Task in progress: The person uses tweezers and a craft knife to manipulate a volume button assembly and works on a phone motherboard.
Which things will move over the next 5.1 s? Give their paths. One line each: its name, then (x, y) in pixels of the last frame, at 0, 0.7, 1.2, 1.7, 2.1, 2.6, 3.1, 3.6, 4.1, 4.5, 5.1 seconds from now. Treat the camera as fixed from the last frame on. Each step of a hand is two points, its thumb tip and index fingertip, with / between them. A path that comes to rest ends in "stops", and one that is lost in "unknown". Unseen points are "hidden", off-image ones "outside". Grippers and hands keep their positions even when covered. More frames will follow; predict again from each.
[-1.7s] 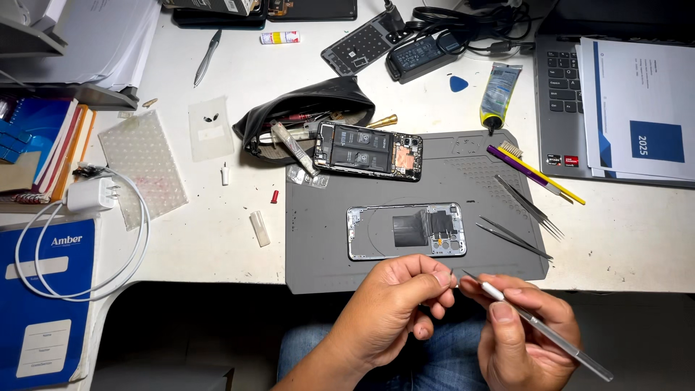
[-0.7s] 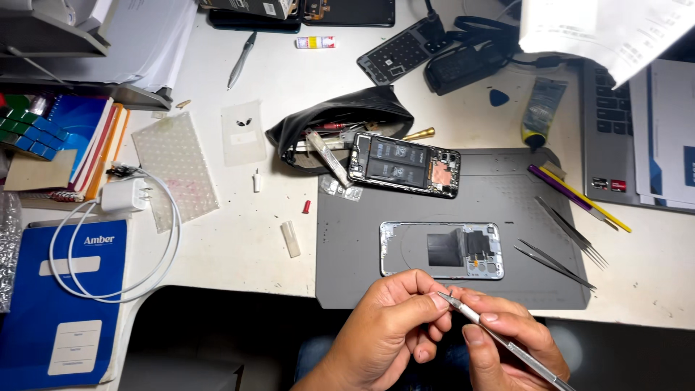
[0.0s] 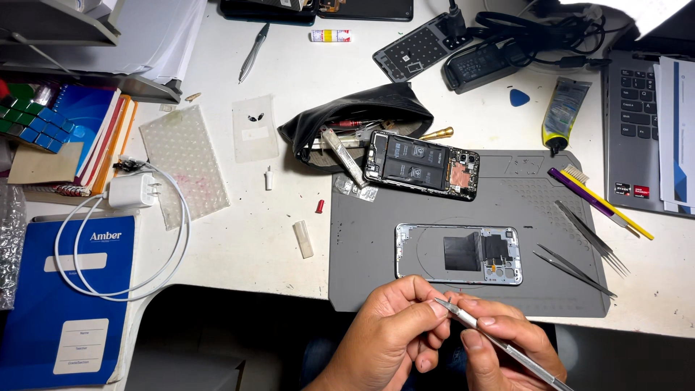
silver craft knife: (505, 348) (508, 349) (508, 348) (512, 350) (511, 350) (515, 348) (518, 349) (518, 348) (520, 349) (520, 349) (515, 344)

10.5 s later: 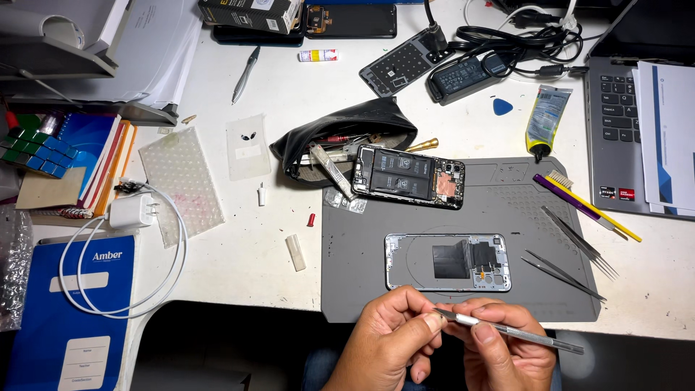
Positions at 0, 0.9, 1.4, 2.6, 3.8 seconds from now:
silver craft knife: (508, 330) (507, 347) (506, 346) (529, 334) (505, 367)
tiny volume button assembly: (438, 312) (435, 314) (434, 312) (441, 312) (451, 339)
left hand: (440, 316)/(434, 326) (436, 317)/(434, 322) (437, 316)/(435, 322) (440, 314)/(436, 323) (442, 344)/(443, 351)
right hand: (479, 328)/(476, 317) (472, 341)/(475, 325) (471, 339)/(475, 325) (499, 322)/(498, 306) (463, 340)/(461, 344)

